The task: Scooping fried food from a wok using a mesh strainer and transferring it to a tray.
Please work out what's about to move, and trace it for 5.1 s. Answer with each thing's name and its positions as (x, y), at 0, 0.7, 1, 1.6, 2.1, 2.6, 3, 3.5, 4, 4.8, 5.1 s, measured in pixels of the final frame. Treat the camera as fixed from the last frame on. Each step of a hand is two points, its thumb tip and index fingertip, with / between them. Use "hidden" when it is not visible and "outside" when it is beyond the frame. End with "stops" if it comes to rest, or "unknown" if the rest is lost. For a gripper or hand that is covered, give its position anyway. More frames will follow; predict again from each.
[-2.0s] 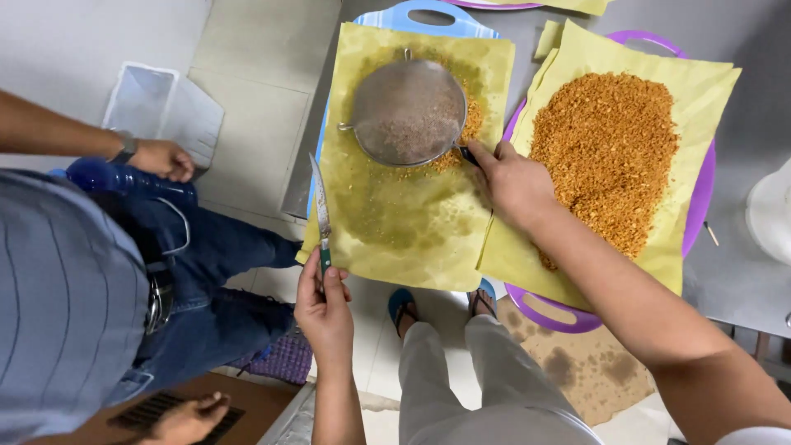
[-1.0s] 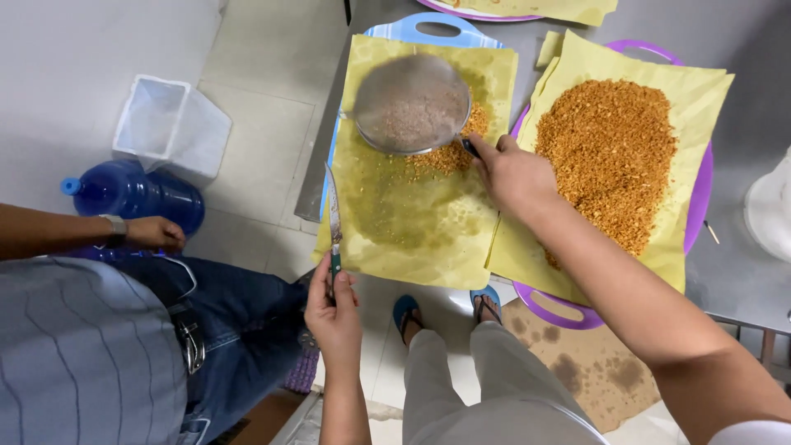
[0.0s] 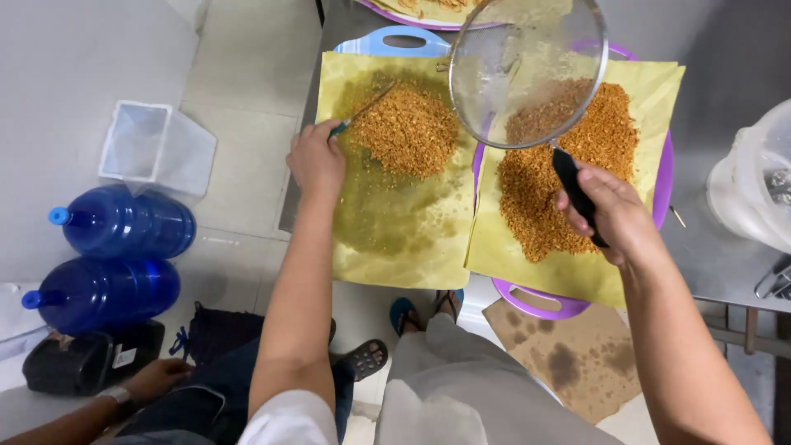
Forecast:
metal mesh strainer with black handle: (529, 72) (575, 95) (562, 109) (552, 125) (551, 128) (559, 122) (543, 121) (543, 128) (543, 140) (538, 159) (534, 159)
small knife with green handle: (356, 115) (369, 161) (360, 139) (355, 180) (352, 147) (387, 145) (344, 126) (338, 149) (342, 141) (375, 152) (359, 192)
left hand: (329, 138)/(341, 122) (340, 160)/(359, 154) (320, 141)/(338, 134) (319, 183)/(337, 174) (323, 153)/(339, 145) (368, 163)/(372, 146) (327, 142)/(333, 127) (307, 165)/(322, 153) (311, 150)/(328, 140) (347, 153)/(366, 147) (331, 188)/(347, 186)
right hand: (583, 173)/(560, 159) (606, 199)/(582, 221) (587, 215)/(561, 235) (565, 231)/(546, 222) (562, 236)/(541, 234) (568, 237)/(545, 231) (559, 233)/(541, 222) (556, 239)/(536, 237) (543, 253)/(526, 240) (535, 271)/(522, 255) (538, 268)/(523, 253)

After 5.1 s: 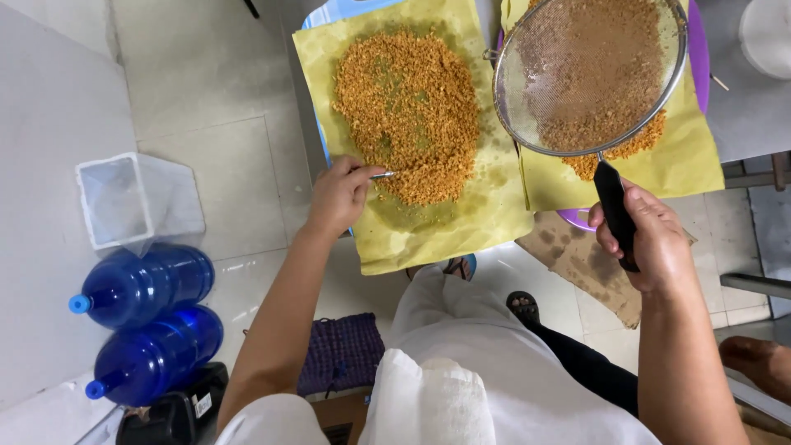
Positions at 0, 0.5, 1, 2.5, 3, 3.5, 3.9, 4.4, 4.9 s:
metal mesh strainer with black handle: (591, 74) (588, 73) (598, 60) (589, 79) (581, 86) (585, 87) (570, 85) (566, 89) (557, 89)
small knife with green handle: (395, 173) (383, 190) (367, 150) (333, 120) (358, 127) (356, 92) (380, 166) (415, 174) (373, 136)
left hand: (366, 179)/(382, 172) (347, 207)/(368, 191) (347, 180)/(351, 159) (308, 138)/(318, 122) (334, 147)/(343, 131) (340, 115)/(342, 99) (348, 186)/(361, 171) (386, 190)/(402, 176) (353, 161)/(357, 143)
right hand: (632, 188)/(601, 178) (631, 184)/(600, 173) (641, 175)/(609, 165) (596, 205)/(574, 191) (592, 210)/(568, 198) (595, 213)/(570, 200) (583, 207)/(563, 188) (579, 210)/(561, 191) (572, 210)/(554, 191)

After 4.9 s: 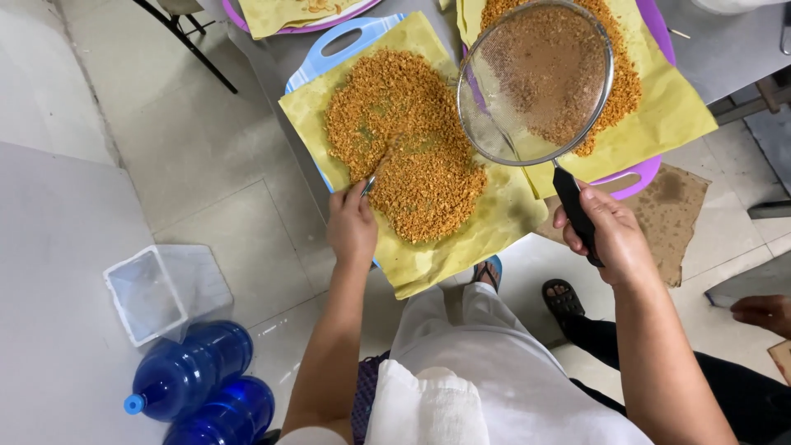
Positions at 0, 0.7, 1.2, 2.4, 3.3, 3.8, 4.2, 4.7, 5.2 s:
metal mesh strainer with black handle: (535, 85) (470, 97) (466, 97) (472, 110) (466, 109) (470, 95) (462, 103) stops
small knife with green handle: (376, 172) (405, 127) (404, 143) (416, 118) (367, 98) (376, 126) (389, 117) (398, 145) (382, 134)
left hand: (363, 200)/(362, 182) (377, 166)/(382, 149) (379, 170)/(384, 152) (429, 164)/(418, 139) (337, 132)/(353, 114) (337, 147)/(357, 134) (380, 165)/(379, 141) (388, 188)/(387, 169) (388, 173)/(384, 157)
right hand: (585, 190)/(561, 177) (530, 190)/(520, 174) (531, 192)/(519, 174) (528, 210)/(514, 194) (544, 198)/(526, 193) (548, 192)/(533, 177) (531, 205)/(518, 182) (519, 209)/(512, 189) (507, 211)/(502, 187)

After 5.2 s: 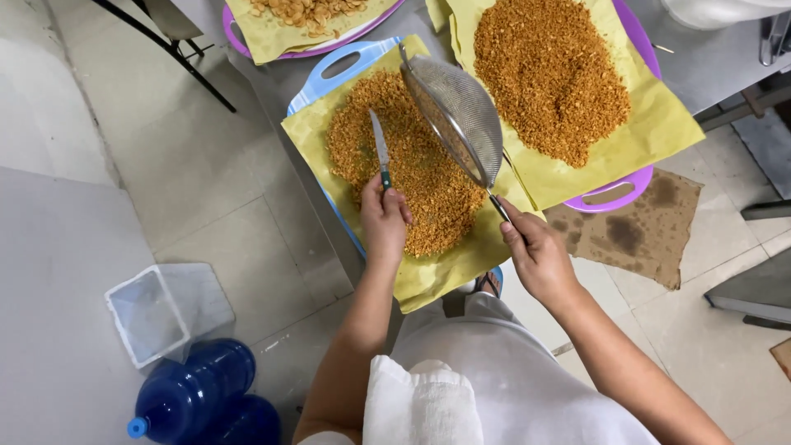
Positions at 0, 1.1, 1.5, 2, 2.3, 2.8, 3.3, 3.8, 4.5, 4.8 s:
metal mesh strainer with black handle: (455, 122) (555, 96) (558, 102) (544, 105) (551, 105) (560, 99) (530, 103) (514, 111) (454, 133) (450, 140)
small knife with green handle: (381, 155) (407, 191) (417, 233) (372, 210) (354, 198) (396, 162) (354, 164) (368, 151) (401, 140) (395, 148)
left hand: (388, 192)/(383, 176) (382, 227)/(394, 202) (388, 266)/(403, 242) (358, 250)/(361, 225) (344, 228)/(347, 205) (382, 195)/(386, 168) (345, 201)/(347, 175) (350, 195)/(358, 167) (391, 194)/(384, 159) (391, 206)/(386, 165)
right hand: (505, 225)/(498, 201) (590, 215)/(580, 191) (590, 218)/(581, 196) (577, 222)/(568, 194) (584, 223)/(574, 195) (588, 221)/(580, 194) (569, 220)/(559, 198) (558, 219)/(546, 199) (509, 228)/(502, 206) (501, 231)/(495, 210)

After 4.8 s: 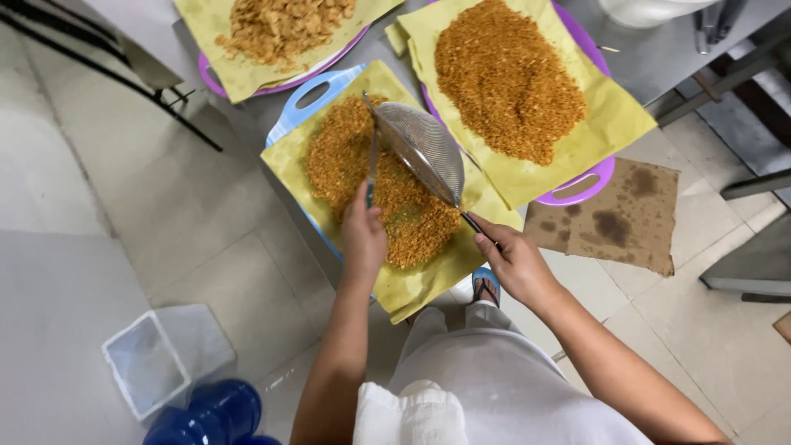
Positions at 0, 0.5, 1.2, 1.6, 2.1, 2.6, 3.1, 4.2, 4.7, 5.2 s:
metal mesh strainer with black handle: (419, 153) (418, 155) (413, 154) (444, 132) (605, 19) outside outside stops
small knife with green handle: (372, 167) (371, 165) (350, 152) (371, 146) (498, 102) outside outside hidden hidden hidden
left hand: (372, 221)/(363, 183) (368, 211)/(360, 182) (351, 209)/(341, 176) (368, 200)/(362, 164) (507, 143)/(514, 93) (388, 232)/(366, 209) (373, 284)/(352, 265) (385, 298)/(371, 284) (348, 296)/(331, 281) (340, 281)/(319, 263)
right hand: (476, 234)/(469, 215) (472, 237)/(467, 219) (468, 247)/(464, 227) (480, 235)/(469, 219) (580, 154)/(556, 161) outside outside/(716, 4) (480, 223)/(505, 201) (510, 216)/(516, 201) (511, 143)/(563, 101)

